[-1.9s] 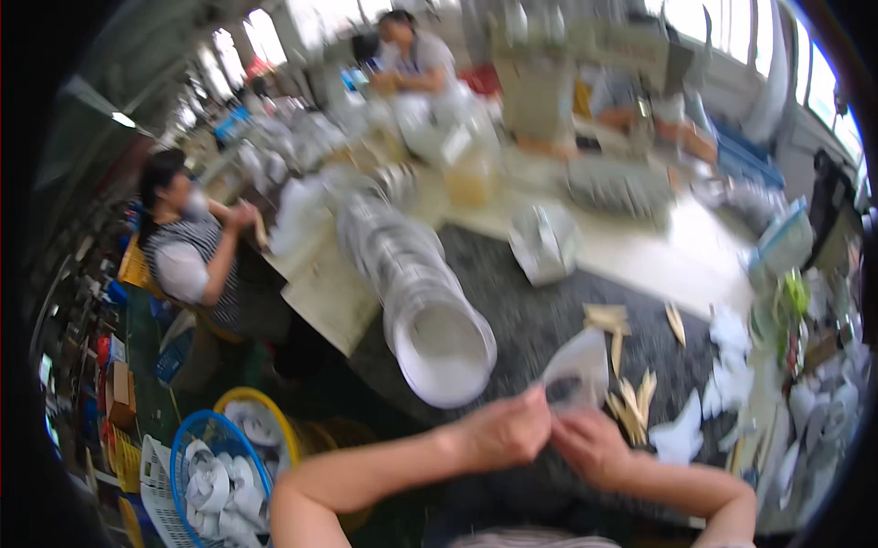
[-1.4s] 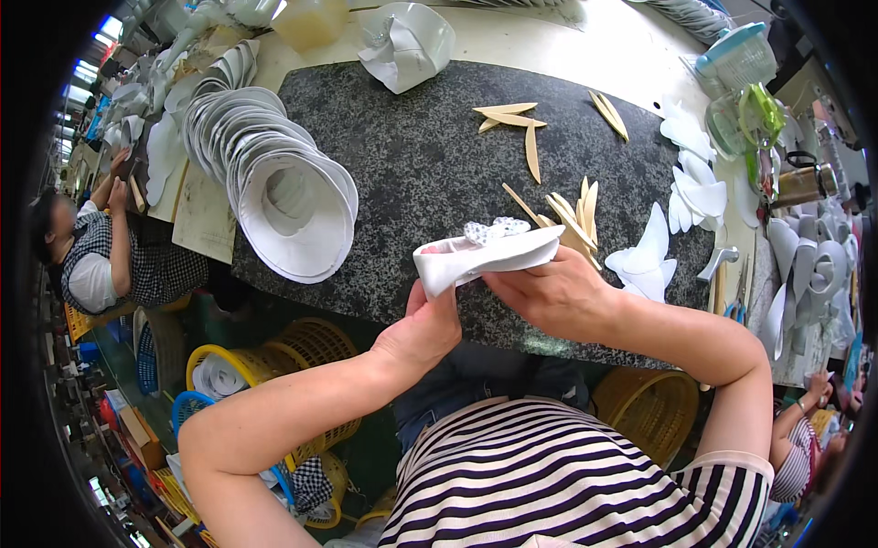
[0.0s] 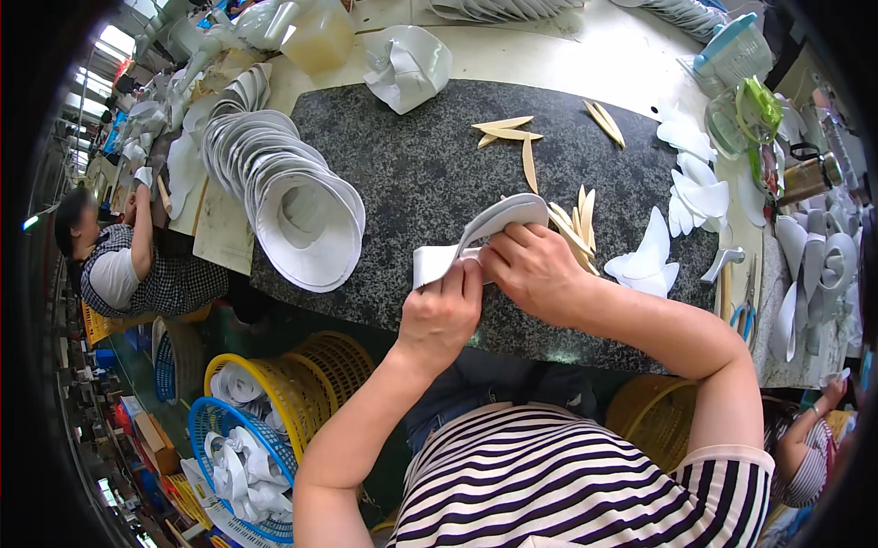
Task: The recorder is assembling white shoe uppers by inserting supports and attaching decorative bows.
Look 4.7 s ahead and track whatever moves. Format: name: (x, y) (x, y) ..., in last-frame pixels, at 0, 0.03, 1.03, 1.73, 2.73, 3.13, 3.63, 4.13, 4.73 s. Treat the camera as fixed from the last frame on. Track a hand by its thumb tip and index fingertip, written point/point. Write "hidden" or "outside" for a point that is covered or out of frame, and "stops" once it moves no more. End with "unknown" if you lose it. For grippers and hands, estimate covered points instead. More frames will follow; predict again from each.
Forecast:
white shoe upper with beaded bow: (477, 233) (477, 237) (461, 226) (468, 243) (491, 257) (490, 235) (476, 222) (484, 229) (482, 231)
left hand: (457, 291)/(461, 263) (458, 293)/(463, 265) (451, 283)/(453, 262) (445, 306)/(456, 280) (472, 294)/(482, 265) (474, 270)/(475, 255) (467, 283)/(474, 267) (485, 283)/(484, 267) (480, 272)/(478, 259)
right hand: (501, 281)/(490, 260) (503, 283)/(491, 262) (481, 276)/(474, 264) (497, 298)/(471, 272) (530, 316)/(502, 286) (528, 314)/(509, 269) (519, 322)/(493, 284) (526, 319)/(499, 284) (514, 325)/(494, 292)

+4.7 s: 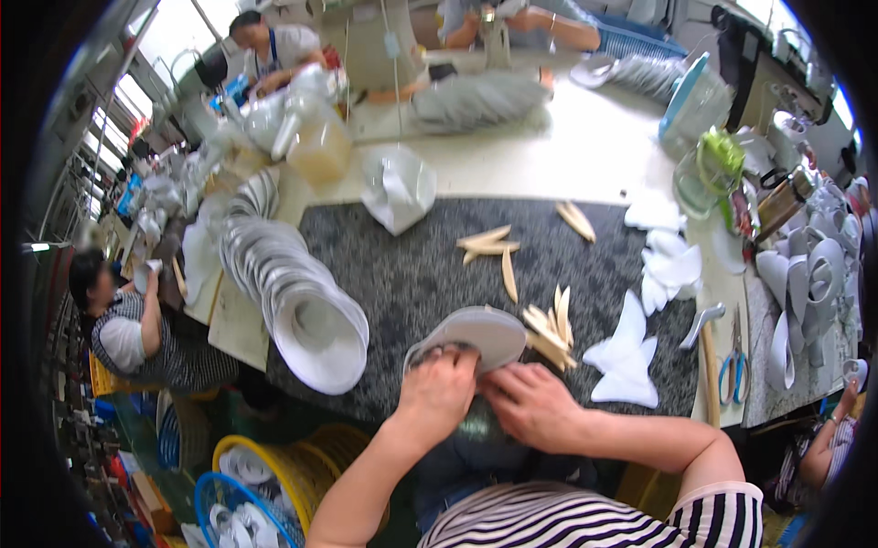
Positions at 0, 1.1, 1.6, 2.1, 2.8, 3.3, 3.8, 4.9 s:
white shoe upper with beaded bow: (469, 336) (461, 365) (463, 383) (469, 355) (467, 358) (470, 367) (471, 366) (461, 372)
left hand: (469, 372)/(467, 361) (446, 394)/(449, 369) (449, 407)/(454, 386) (453, 398)/(458, 368) (449, 389)/(452, 369) (455, 411)/(459, 381) (455, 415)/(459, 383) (443, 432)/(446, 403)
right hand: (504, 415)/(483, 388) (487, 415)/(466, 384) (502, 424)/(480, 402) (507, 396)/(486, 376) (501, 409)/(473, 383) (524, 413)/(492, 388) (526, 404)/(499, 386) (486, 408)/(462, 379)

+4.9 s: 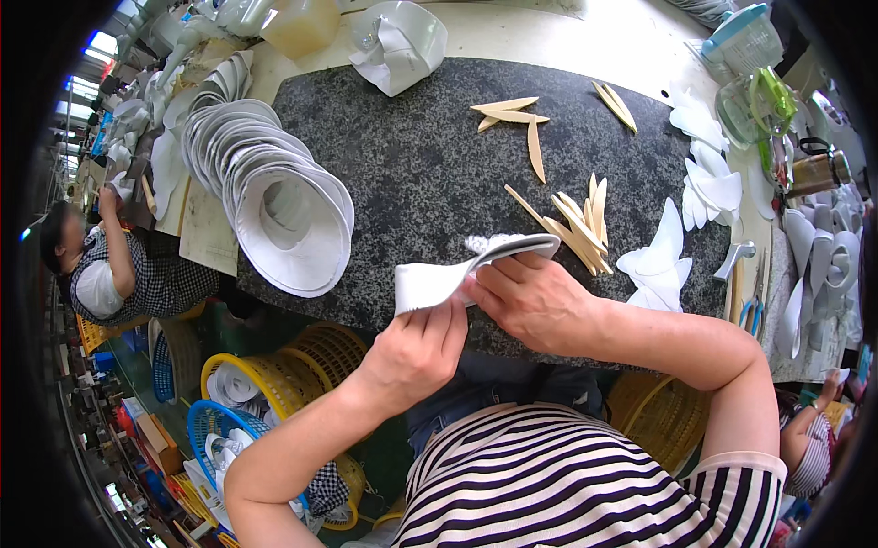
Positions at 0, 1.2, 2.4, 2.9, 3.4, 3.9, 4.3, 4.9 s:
white shoe upper with beaded bow: (471, 267) (467, 270) (470, 261) (476, 261) (468, 256) (482, 268) (487, 242) (486, 232)
left hand: (445, 341)/(450, 305) (440, 333)/(438, 318) (454, 319)/(451, 303) (458, 321)/(455, 303) (437, 333)/(443, 317) (442, 344)/(440, 313) (498, 306)/(496, 283) (497, 291)/(495, 284)
right hand: (498, 313)/(471, 276) (469, 319)/(450, 298) (460, 314)/(458, 292) (459, 314)/(455, 293) (461, 320)/(455, 303) (550, 308)/(520, 283) (533, 290)/(521, 270) (524, 292)/(516, 273)

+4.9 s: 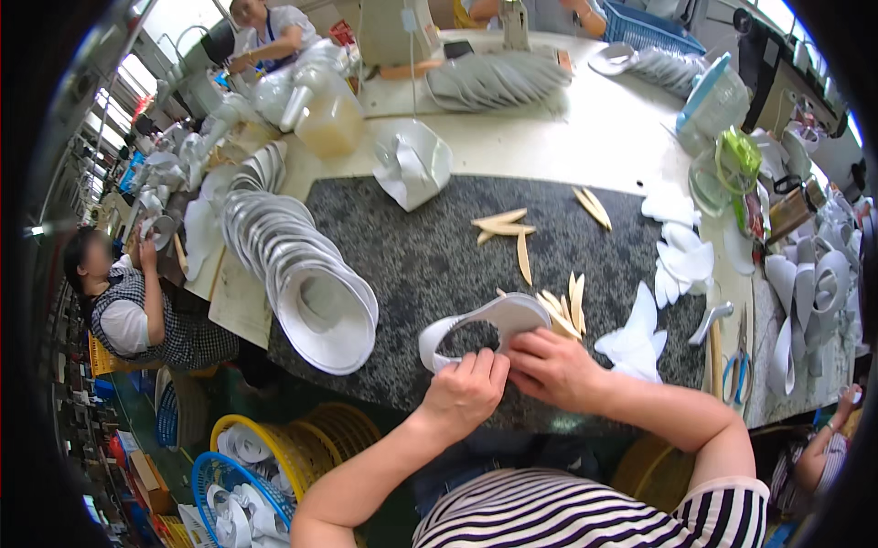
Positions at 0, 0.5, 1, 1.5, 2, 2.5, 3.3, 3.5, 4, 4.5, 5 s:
white shoe upper with beaded bow: (484, 326) (488, 324) (488, 319) (487, 332) (483, 351) (480, 352) (486, 346) (481, 349) (485, 356) (482, 355) (456, 361)
hammer with wooden handle: (716, 341) (716, 341) (716, 341) (716, 341) (716, 341) (716, 341) (716, 341) (719, 368) (583, 400) (508, 389) (692, 340)
left hand: (494, 375)/(492, 369) (490, 378)/(489, 369) (490, 378)/(487, 370) (475, 381)/(473, 379) (456, 413)/(464, 393) (445, 415)/(450, 394) (445, 413)/(451, 393) (445, 412)/(451, 392) (453, 415)/(456, 396) (456, 420)/(459, 402) (431, 422)/(437, 412)
right hand: (516, 375)/(509, 360) (510, 369)/(504, 359) (514, 372)/(509, 359) (512, 367)/(510, 359) (526, 406)/(493, 389) (506, 408)/(478, 383) (708, 319)/(724, 298) (717, 337)/(732, 312) (584, 391)/(570, 344) (501, 404)/(485, 377) (684, 322)/(686, 291)

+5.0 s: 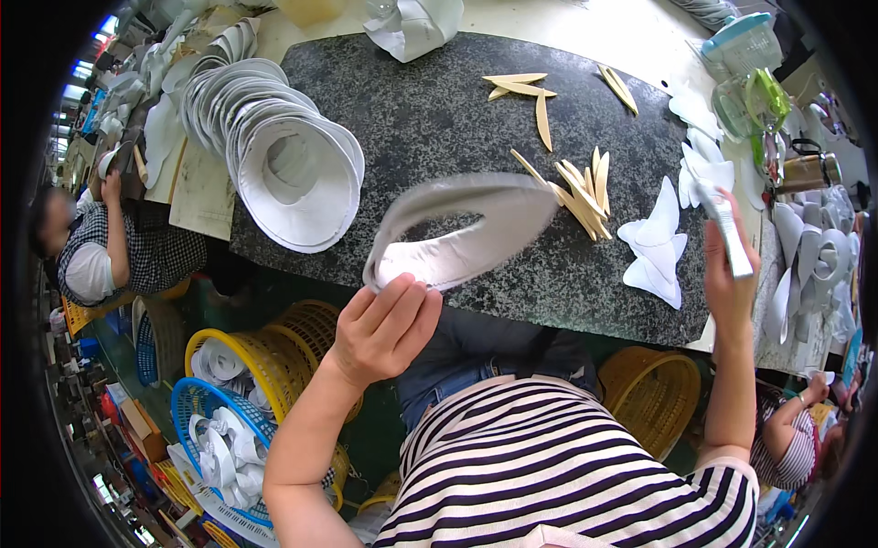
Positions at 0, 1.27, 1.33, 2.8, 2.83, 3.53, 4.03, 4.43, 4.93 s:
white shoe upper with beaded bow: (460, 233) (433, 206) (409, 196) (468, 213) (469, 221) (474, 210) (502, 214) (479, 216) (469, 201)
hammer with wooden handle: (727, 247) (641, 259) (704, 242) (737, 262) stops
left hand: (426, 310)/(435, 297) (429, 297)/(441, 276) (401, 293)/(417, 265) (504, 268)/(522, 236) (505, 269)/(523, 237) (521, 254)/(523, 238) (518, 258)/(526, 236) (494, 250)/(509, 228) (490, 224)/(493, 213)
right hand: (711, 229)/(715, 198) (610, 273)/(596, 245) (684, 241)/(682, 198) (533, 224)/(506, 174) (532, 228)/(506, 177) (526, 261)/(510, 239) (567, 269)/(543, 241) (565, 267)/(536, 246) (560, 263)/(533, 236)

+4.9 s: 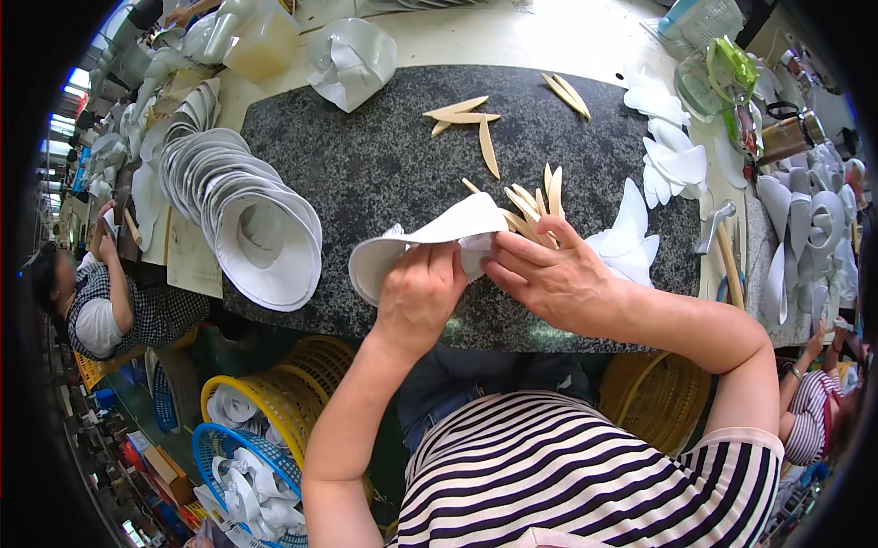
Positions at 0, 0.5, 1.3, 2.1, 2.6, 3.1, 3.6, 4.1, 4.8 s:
white shoe upper with beaded bow: (428, 240) (419, 230) (452, 251) (424, 222) (425, 216) (428, 213) (429, 209) (435, 212) (450, 225)
left hand: (452, 259)/(452, 248) (460, 261)/(460, 247) (475, 289)/(476, 262) (451, 238)/(453, 224) (457, 239)/(459, 222) (462, 238)/(462, 224) (469, 242)/(469, 229) (472, 245)/(473, 230) (490, 264)/(496, 247)
right hand: (527, 286)/(495, 265) (516, 282)/(490, 252) (524, 276)/(494, 248) (516, 274)/(488, 241) (512, 267)/(479, 238) (518, 265)/(494, 236) (514, 263)/(494, 242) (517, 267)/(485, 245) (537, 267)/(514, 252)

